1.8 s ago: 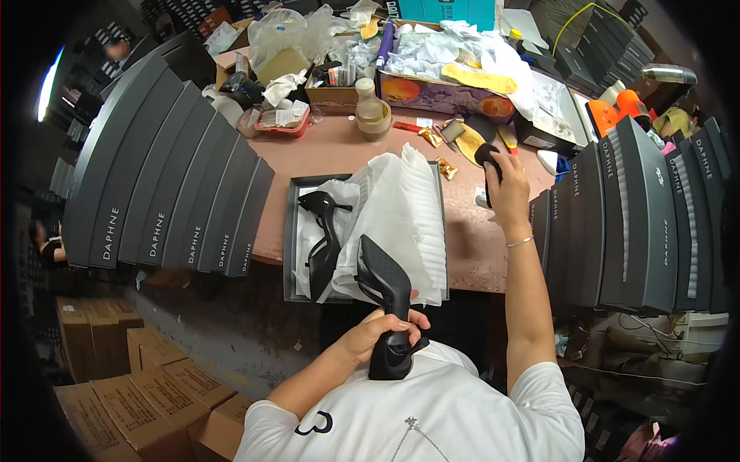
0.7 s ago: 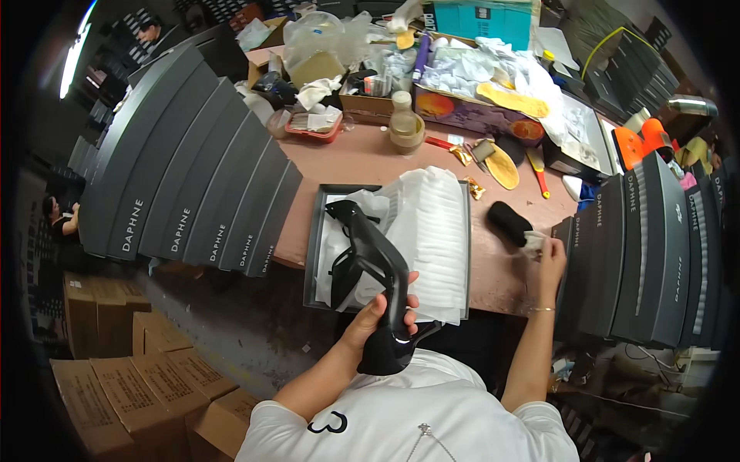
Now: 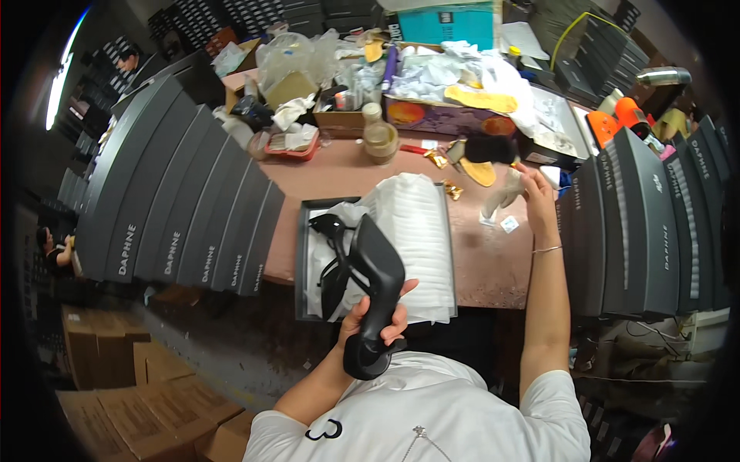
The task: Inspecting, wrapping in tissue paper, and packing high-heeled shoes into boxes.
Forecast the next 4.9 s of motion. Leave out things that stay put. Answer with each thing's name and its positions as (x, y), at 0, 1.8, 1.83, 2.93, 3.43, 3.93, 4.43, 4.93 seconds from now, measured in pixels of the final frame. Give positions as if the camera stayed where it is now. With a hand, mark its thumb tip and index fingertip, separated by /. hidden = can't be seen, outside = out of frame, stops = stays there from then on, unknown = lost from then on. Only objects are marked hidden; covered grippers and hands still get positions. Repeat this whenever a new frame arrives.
black oval sponge: (490, 149) hidden hidden (483, 197) stops
off-white cleaning cloth: (502, 196) (388, 116) (387, 116) (396, 112) (384, 163) (424, 296) (424, 295) (417, 299)
black high-heeled shoe: (376, 291) (361, 260) (361, 259) (360, 263) (355, 297) (395, 327) (392, 326) (386, 320)
left hand: (358, 295)/(414, 283) (359, 276)/(389, 260) (359, 276)/(390, 260) (362, 276)/(384, 258) (351, 298)/(380, 283) (385, 332)/(416, 349) (388, 335)/(417, 359) (381, 330)/(411, 344)
right hand: (518, 174)/(516, 182) (383, 108)/(380, 104) (382, 109)/(379, 104) (392, 118)/(401, 104) (398, 190)/(393, 186) (419, 343)/(410, 329) (415, 346)/(402, 331) (412, 347)/(408, 340)

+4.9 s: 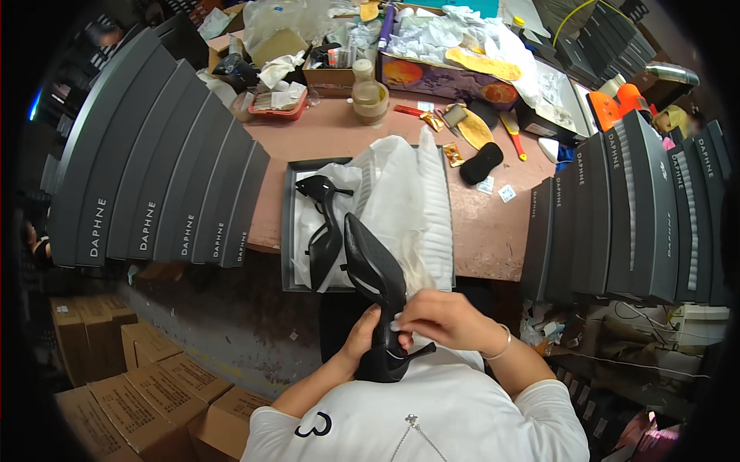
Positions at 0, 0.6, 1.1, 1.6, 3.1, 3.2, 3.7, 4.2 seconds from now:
off-white cleaning cloth: (414, 268) (426, 270) (426, 271) (391, 292) (478, 98) (479, 102) (476, 148) (476, 148)
black high-heeled shoe: (382, 291) (367, 262) (372, 258) (388, 258) (336, 263) (342, 261) (341, 247) (295, 252)
left hand: (377, 301)/(409, 317) (363, 270)/(393, 249) (378, 273)/(391, 248) (390, 275)/(395, 257) (331, 249)/(363, 237) (333, 247)/(366, 236) (331, 238)/(351, 234) (316, 270)/(312, 259)
right hand: (412, 321)/(409, 313) (453, 297)/(455, 288) (452, 303)/(454, 291) (397, 307)/(396, 299) (487, 86)/(483, 75) (486, 85)/(479, 73) (484, 73)/(479, 62) (351, 321)/(330, 274)

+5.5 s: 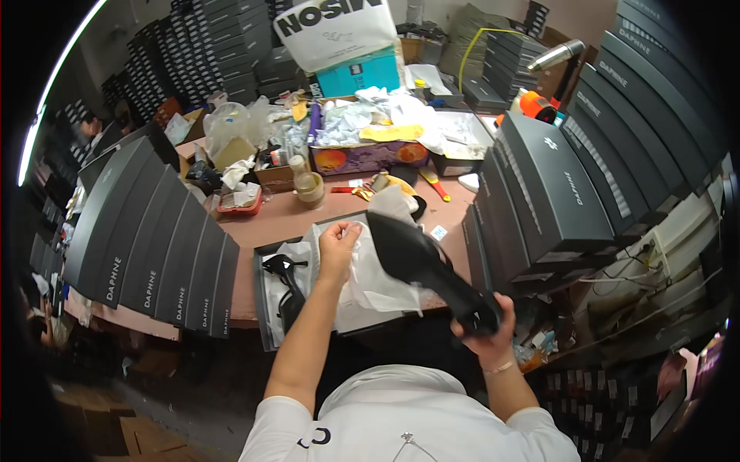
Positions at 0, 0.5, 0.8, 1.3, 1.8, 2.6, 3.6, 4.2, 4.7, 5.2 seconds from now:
black high-heeled shoe: (434, 275) (345, 278) (332, 282) (226, 288) hidden hidden (365, 286) hidden hidden hidden
black high-heeled shoe: (288, 289) (288, 289) (288, 289) (288, 289) (288, 289) (320, 310) (386, 242) (368, 278) (318, 287) (365, 271)
translucent white shoe bag: (370, 271) (343, 265) (341, 281) (231, 281) hidden hidden (364, 282) hidden hidden hidden
translucent white shoe bag: (277, 295) (277, 295) (277, 295) (277, 295) (277, 295) (277, 295) (269, 244) (294, 257) (317, 273) (362, 259)
white ribbed foam sheet: (393, 208) (393, 208) (393, 208) (393, 208) (344, 251) (328, 228) stops
left hand: (354, 224)/(353, 225) (367, 328)/(366, 318) (395, 372)/(400, 361) (230, 311)/(227, 302) (330, 353)/(333, 350) (301, 347)/(306, 332) (253, 231)/(243, 237) (278, 266)/(282, 238) (356, 354)/(374, 328) (415, 375)/(438, 355)
right hand: (500, 292)/(466, 294) (360, 289)/(352, 279) (328, 292)/(325, 269) (320, 331)/(300, 321) (347, 310)/(347, 293) (349, 281)/(324, 271) (435, 246)/(406, 241) (436, 255)/(405, 265) (328, 306)/(322, 292) (377, 291)/(375, 280)

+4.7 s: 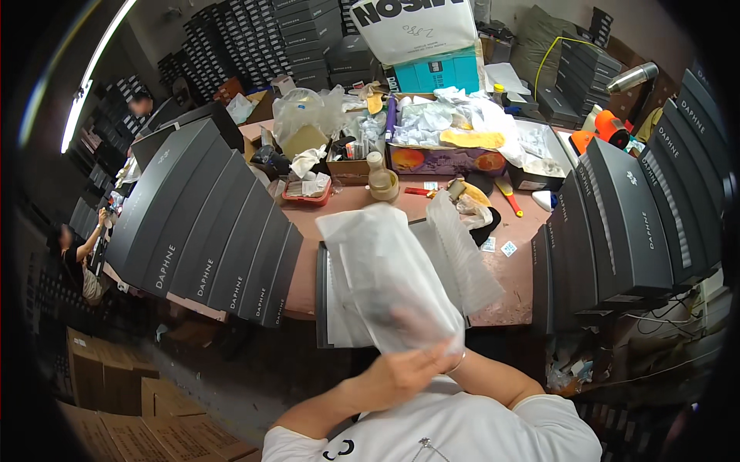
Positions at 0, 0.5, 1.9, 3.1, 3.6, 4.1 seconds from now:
black high-heeled shoe: (385, 295) (433, 282) (500, 286) (510, 284) (419, 208) (384, 340)
translucent white shoe bag: (387, 281) (433, 270) (500, 286) (510, 284) (414, 206) (381, 334)
white ribbed foam sheet: (460, 254) (460, 254) (428, 260) (427, 269) (471, 277) (471, 277)
left hand: (418, 369)/(442, 347) (470, 397)/(499, 381) (390, 344)/(375, 310) (420, 297)/(418, 279) (371, 268)/(403, 260) (359, 287)/(354, 271)
right hand: (394, 316)/(388, 299) (443, 304)/(442, 291) (406, 314)/(411, 304) (530, 278)/(533, 259) (373, 357)/(351, 343) (411, 384)/(406, 321)

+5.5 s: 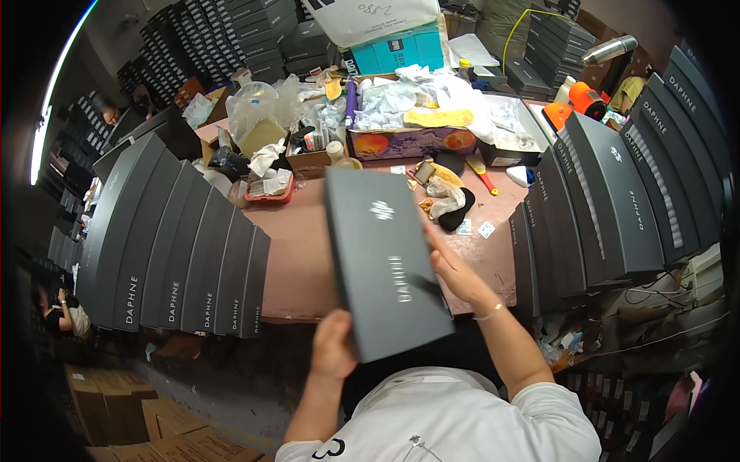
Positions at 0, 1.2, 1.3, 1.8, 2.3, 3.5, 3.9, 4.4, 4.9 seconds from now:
gray shoebox base: (387, 271) (660, 217) (654, 218) (622, 157) hidden (617, 188) stops
gray DAPHNE shoebox lid: (387, 261) (667, 184) (670, 179) (638, 129) hidden (648, 163) stops
gray shoebox base: (139, 237) (139, 237) (139, 237) (139, 237) (162, 242) (406, 279) stops
gray DAPHNE shoebox lid: (116, 225) (116, 225) (116, 225) (116, 225) (136, 215) (319, 288) (311, 290) (292, 311) (308, 276)
left hand: (348, 317)/(357, 309) (559, 219)/(551, 185) (607, 303)/(616, 251) (281, 348)/(259, 296) (101, 270)/(103, 244) (298, 307)/(283, 288) (327, 396)/(328, 388) (317, 331)/(308, 324) (304, 302)/(303, 305)
right hand: (426, 255)/(423, 230) (656, 259)/(665, 214) (694, 213)/(689, 202) (613, 128)/(616, 102) (174, 198)/(210, 178) (367, 329)/(356, 291) (436, 298)/(439, 290) (433, 291)/(434, 283) (498, 384)/(497, 384)

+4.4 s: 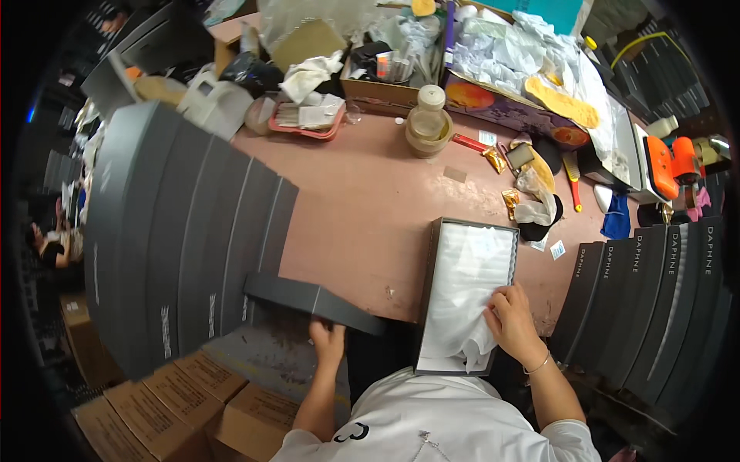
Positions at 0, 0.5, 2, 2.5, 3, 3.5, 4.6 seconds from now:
gray DAPHNE shoebox lid: (314, 305) (346, 277) (334, 340) stops
white ribbed foam sheet: (466, 297) (466, 297) (381, 273) (382, 275) (373, 280) (373, 280) (528, 287)
small packets and tags: (480, 245) (480, 245) (480, 245) (484, 238) (402, 298) (424, 296) hidden
shoe in a white bag: hidden hidden (467, 328) (467, 328) (444, 248) (562, 329) hidden
left hand: (338, 313)/(326, 298) (329, 291)/(328, 294) (355, 388)/(360, 353) (429, 316)/(427, 280) (397, 290)/(406, 279) (421, 293)/(423, 273) (421, 286)/(410, 263)
right hand: (489, 312)/(493, 305) (501, 392)/(499, 391) (369, 357)/(363, 341) (473, 250)/(478, 224) (433, 287)/(442, 264) (589, 309)/(595, 291) (458, 391)/(467, 360)

